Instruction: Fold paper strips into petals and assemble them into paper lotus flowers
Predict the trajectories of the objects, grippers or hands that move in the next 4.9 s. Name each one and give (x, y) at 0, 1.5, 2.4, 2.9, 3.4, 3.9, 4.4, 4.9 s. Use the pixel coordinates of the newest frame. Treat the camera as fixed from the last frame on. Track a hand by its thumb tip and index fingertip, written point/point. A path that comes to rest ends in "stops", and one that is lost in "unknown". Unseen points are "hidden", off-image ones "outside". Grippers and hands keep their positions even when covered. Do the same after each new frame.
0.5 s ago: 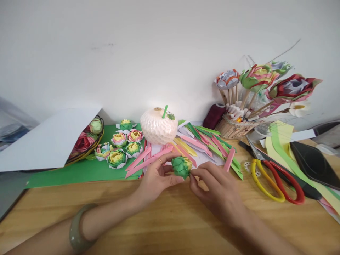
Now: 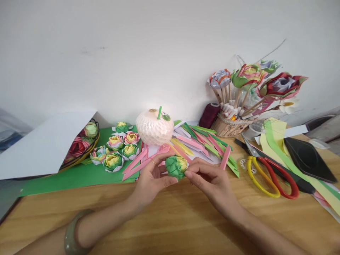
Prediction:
left hand: (177, 179)/(172, 156) (178, 177)/(173, 155) (177, 174)/(169, 152) (180, 179)/(173, 158) (177, 179)/(173, 162) (179, 178)/(175, 157) (180, 180)/(174, 158) (177, 172)/(170, 155)
right hand: (186, 171)/(189, 183) (187, 169)/(184, 179) (193, 178)/(180, 173) (188, 177)/(181, 176) (185, 175)/(180, 178) (189, 175)/(186, 179) (189, 173)/(186, 176) (187, 183)/(181, 179)

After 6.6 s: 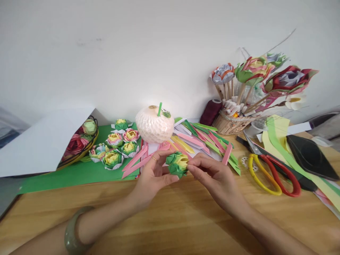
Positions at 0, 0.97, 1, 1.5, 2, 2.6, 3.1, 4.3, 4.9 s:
left hand: (180, 177)/(174, 152) (180, 176)/(174, 154) (180, 175)/(174, 154) (178, 174)/(172, 153) (179, 174)/(172, 153) (176, 169)/(169, 150) (177, 173)/(172, 153) (183, 182)/(176, 159) (182, 180)/(175, 158)
right hand: (188, 165)/(187, 174) (190, 172)/(187, 178) (190, 172)/(186, 177) (190, 169)/(185, 175) (186, 170)/(187, 178) (194, 171)/(185, 161) (191, 178)/(183, 173) (194, 173)/(186, 172) (187, 171)/(181, 178)

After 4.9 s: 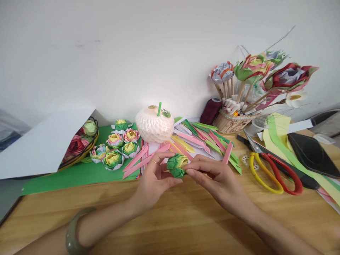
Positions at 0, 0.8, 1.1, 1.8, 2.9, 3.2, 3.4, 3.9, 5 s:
right hand: (187, 170)/(182, 177) (190, 173)/(185, 176) (191, 172)/(187, 170) (198, 170)/(192, 170) (193, 171)/(189, 176) (191, 166)/(186, 175) (188, 171)/(187, 177) (189, 167)/(189, 179) (192, 174)/(186, 177)

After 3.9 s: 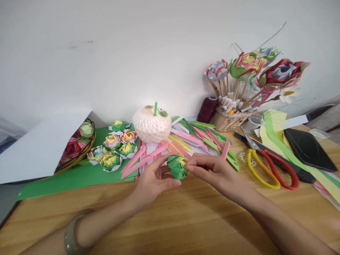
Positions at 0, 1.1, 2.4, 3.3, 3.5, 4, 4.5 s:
green and yellow paper lotus flower: (177, 166) (178, 166) (179, 170) (181, 175) (181, 175) (180, 172) (180, 172)
left hand: (181, 182)/(177, 155) (181, 180)/(177, 155) (182, 186)/(180, 158) (184, 194)/(186, 160) (184, 193)/(185, 159) (183, 189)/(184, 159) (184, 189)/(184, 158)
right hand: (186, 166)/(186, 177) (189, 172)/(184, 175) (186, 174)/(187, 181) (190, 181)/(189, 185) (188, 181)/(190, 185) (190, 177)/(190, 183) (189, 177)/(188, 181)

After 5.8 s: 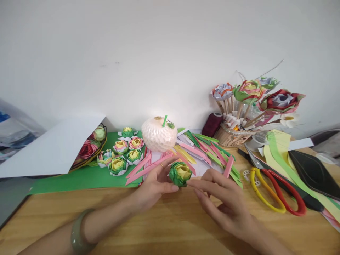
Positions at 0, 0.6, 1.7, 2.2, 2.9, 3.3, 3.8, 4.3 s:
left hand: (180, 190)/(179, 158) (182, 192)/(180, 158) (182, 180)/(185, 165) (179, 177)/(187, 171) (182, 182)/(180, 161) (183, 182)/(182, 162) (185, 185)/(186, 167) (185, 184)/(186, 169)
right hand: (199, 188)/(188, 184) (192, 182)/(188, 184) (190, 178)/(188, 185) (189, 182)/(185, 183) (191, 181)/(188, 186) (190, 179)/(185, 183) (191, 180)/(190, 188) (193, 181)/(188, 186)

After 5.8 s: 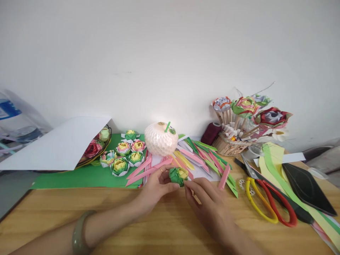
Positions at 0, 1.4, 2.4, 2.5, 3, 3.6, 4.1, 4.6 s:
left hand: (182, 184)/(179, 169) (183, 190)/(180, 171) (175, 177)/(179, 169) (175, 175)/(180, 172) (178, 180)/(180, 163) (183, 200)/(183, 166) (184, 197)/(183, 166) (184, 194)/(184, 172)
right hand: (189, 187)/(182, 186) (187, 181)/(189, 191) (195, 187)/(186, 182) (196, 183)/(189, 177) (191, 183)/(186, 183) (190, 190)/(186, 193) (193, 186)/(189, 191) (193, 184)/(188, 186)

